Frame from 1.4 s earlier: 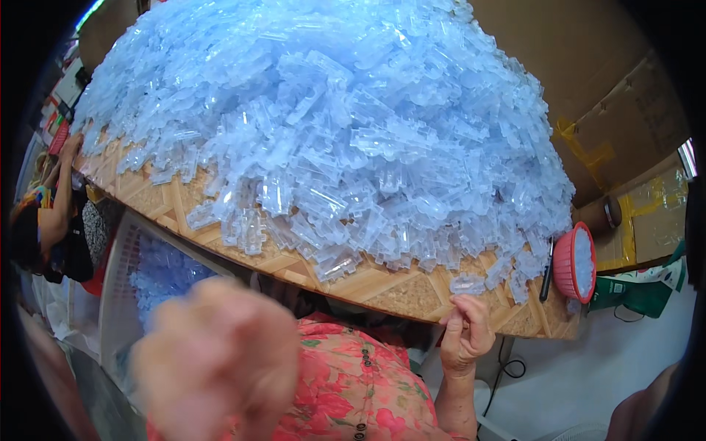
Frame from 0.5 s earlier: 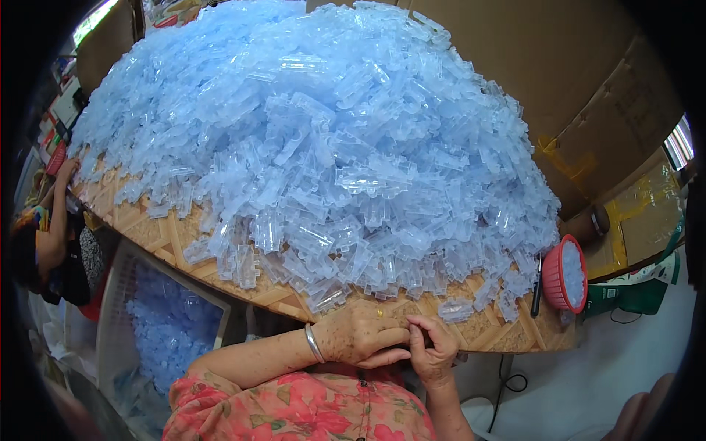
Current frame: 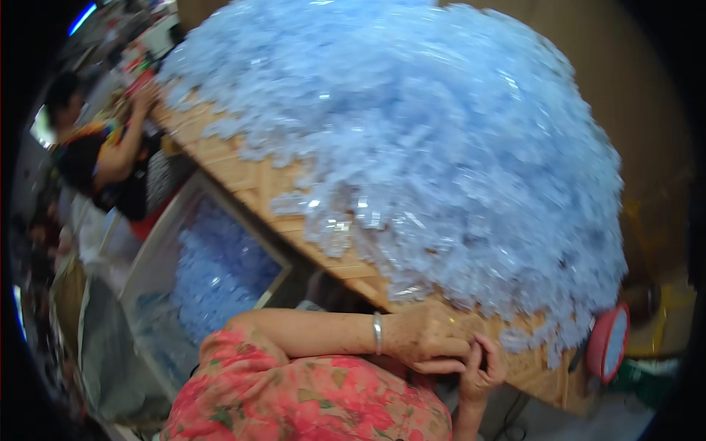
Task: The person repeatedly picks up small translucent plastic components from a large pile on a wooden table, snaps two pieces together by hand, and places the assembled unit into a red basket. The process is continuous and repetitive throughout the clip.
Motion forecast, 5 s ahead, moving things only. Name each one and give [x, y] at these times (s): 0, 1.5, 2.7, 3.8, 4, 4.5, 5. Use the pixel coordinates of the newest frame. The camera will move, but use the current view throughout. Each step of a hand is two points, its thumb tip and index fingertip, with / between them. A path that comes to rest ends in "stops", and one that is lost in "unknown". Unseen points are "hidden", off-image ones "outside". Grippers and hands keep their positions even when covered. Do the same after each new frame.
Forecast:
translucent plastic shell: [515, 340] [499, 335] [482, 334] [478, 328] stops
translucent plastic shell: hidden [546, 334] [539, 332] [529, 347] [514, 351] [520, 340] [519, 343]
left hand: [461, 366]/[457, 351] [496, 333]/[502, 322] [486, 318]/[496, 321] [484, 306]/[493, 315] [485, 303]/[495, 311] [483, 309]/[496, 311] [479, 308]/[493, 310]
right hand: [477, 342]/[475, 336] [468, 350]/[489, 344] [519, 344]/[533, 343] [548, 354]/[533, 352] [535, 342]/[526, 345] [506, 353]/[532, 333] [513, 351]/[535, 334]

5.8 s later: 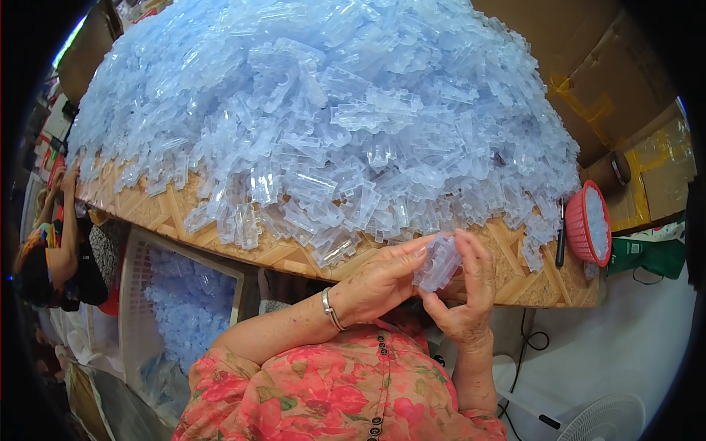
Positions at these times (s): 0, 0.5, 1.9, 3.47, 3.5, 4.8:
translucent plastic shell: [432, 261] [432, 261] hidden [444, 272] [443, 272] [437, 269]
translucent plastic shell: [443, 266] [443, 263] hidden [452, 276] [451, 276] [484, 260]
left hand: [424, 248]/[449, 236] [424, 250]/[445, 233] [520, 202]/[520, 176] [438, 261]/[459, 251] [438, 260]/[459, 250] [432, 239]/[450, 253]
right hand: [428, 286]/[457, 238] [429, 286]/[460, 235] [423, 261]/[481, 203] [426, 290]/[462, 247] [426, 289]/[461, 247] [512, 263]/[486, 245]

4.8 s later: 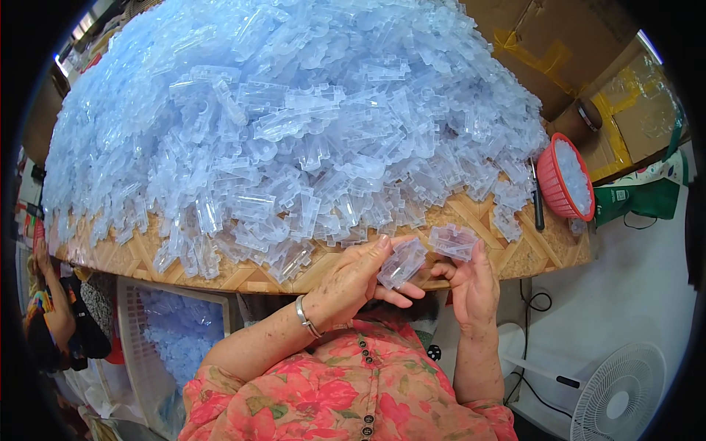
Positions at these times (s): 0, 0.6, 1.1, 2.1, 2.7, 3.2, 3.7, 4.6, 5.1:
translucent plastic shell: [402, 262] [448, 262] [439, 254] hidden hidden hidden hidden hidden hidden
translucent plastic shell: [453, 241] [469, 226] [469, 226] hidden hidden hidden hidden hidden hidden
translucent plastic shell: hidden hidden hidden [488, 192] [429, 238] [429, 242] [460, 240] hidden hidden
left hand: [387, 234]/[414, 242] [442, 272]/[448, 242] [429, 272]/[433, 215] [429, 261]/[438, 224] [420, 237]/[434, 215] [414, 225]/[439, 218] [426, 238]/[438, 224] [435, 259]/[441, 242] [431, 260]/[439, 228]
right hand: [484, 240]/[453, 225] [466, 272]/[486, 236] [438, 273]/[447, 244] [480, 192]/[501, 174] [416, 268]/[442, 243] [431, 262]/[464, 220] [473, 234]/[485, 220] [449, 177]/[466, 154] [475, 173]/[482, 149]

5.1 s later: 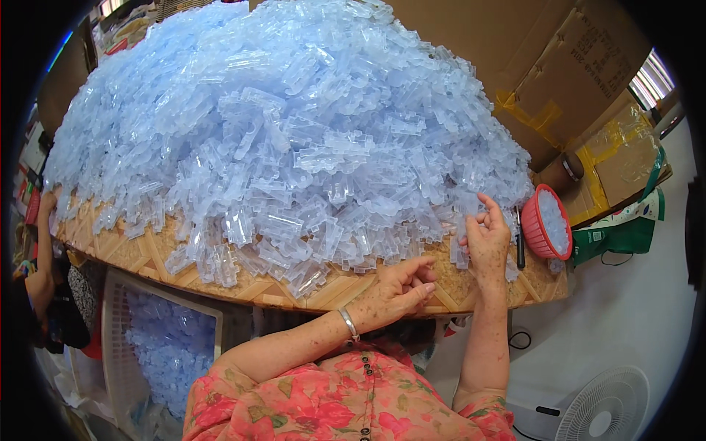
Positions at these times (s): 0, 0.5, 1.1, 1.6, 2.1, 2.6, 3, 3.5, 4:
translucent plastic shell: [461, 249] [437, 259] [436, 272] hidden hidden hidden hidden hidden hidden
translucent plastic shell: hidden hidden hidden hidden [444, 204] [464, 247] [428, 265] [469, 248] hidden
left hand: [427, 288]/[434, 262] [421, 279]/[427, 243] [418, 272]/[430, 255] [422, 283]/[433, 267] [425, 280]/[433, 264] [417, 266]/[425, 241] [415, 265]/[425, 245] [418, 277]/[426, 252] [421, 286]/[428, 263]
right hand: [468, 217]/[475, 196] [435, 272]/[452, 238] [450, 271]/[459, 255] [496, 237]/[506, 225] [435, 205]/[440, 191] [464, 257]/[468, 240] [445, 282]/[444, 266] [477, 254]/[483, 238] [438, 219]/[448, 201]

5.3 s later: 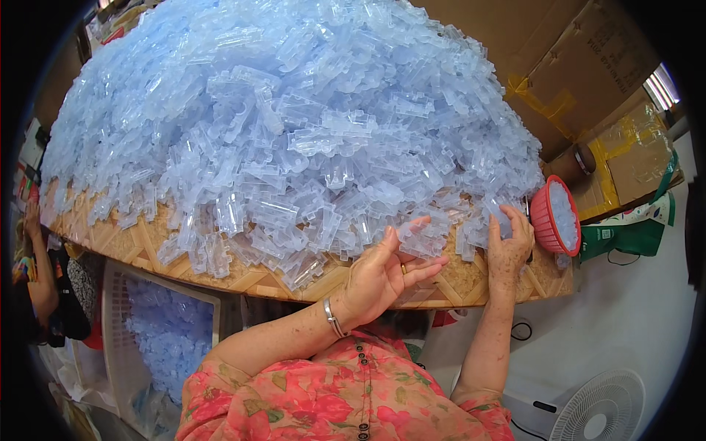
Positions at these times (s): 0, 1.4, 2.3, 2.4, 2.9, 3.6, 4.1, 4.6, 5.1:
small black-handled hammer: [528, 226] [528, 226] [530, 202] [535, 189] [580, 171] [591, 274] [558, 245] [545, 259] [545, 259]
red plastic basket: [555, 216] [555, 216] [555, 216] [555, 216] [555, 216] [551, 214] [540, 208] stops
translucent plastic shell: [417, 238] [406, 249] [422, 255] [428, 259] hidden hidden hidden [490, 187] [413, 230]
left hand: [388, 222]/[426, 219] [386, 237]/[410, 227] [426, 261]/[431, 241] [433, 268]/[435, 251] [512, 250]/[522, 243] [517, 227]/[520, 224] [498, 211]/[503, 210] [501, 191]/[500, 188] [394, 216]/[418, 210]
right hand: [496, 219]/[505, 207] [504, 245]/[513, 239] [534, 213]/[522, 216] [541, 206]/[527, 208] [591, 204]/[571, 196] [586, 304]/[576, 292] [551, 262]/[548, 265] [509, 256]/[529, 249] [485, 244]/[511, 229]

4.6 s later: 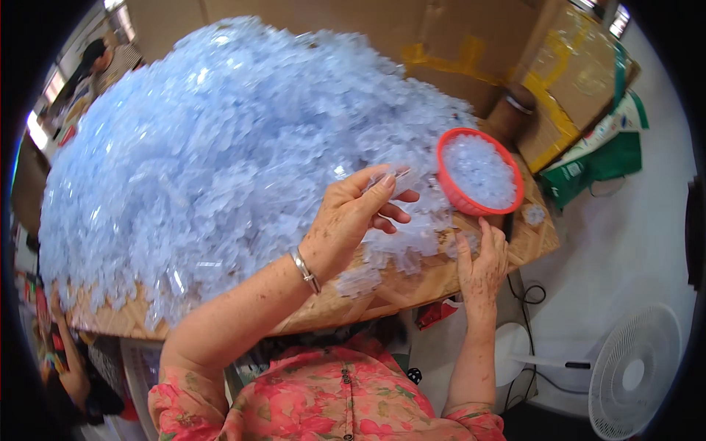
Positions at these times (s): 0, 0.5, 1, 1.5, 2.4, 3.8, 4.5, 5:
translucent plastic shell: [386, 179] [327, 248] [315, 270] [328, 258] [348, 266] [350, 268] [360, 274] [357, 277]
translucent plastic shell: hidden hidden [375, 245] [370, 255] [358, 267] [356, 271] [362, 280] [358, 282]
left hand: [393, 179]/[405, 173] [300, 241]/[332, 226] [290, 265]/[324, 245] [309, 260]/[330, 234] [329, 268]/[347, 242] [347, 292]/[341, 239] [354, 294]/[353, 264] [352, 289]/[351, 263]
right hand: [459, 236]/[484, 219] [423, 233]/[450, 208] [371, 251]/[369, 235] [382, 263]/[381, 254] [356, 293]/[357, 233] [341, 292]/[358, 235] [370, 288]/[375, 256] [369, 287]/[372, 261]

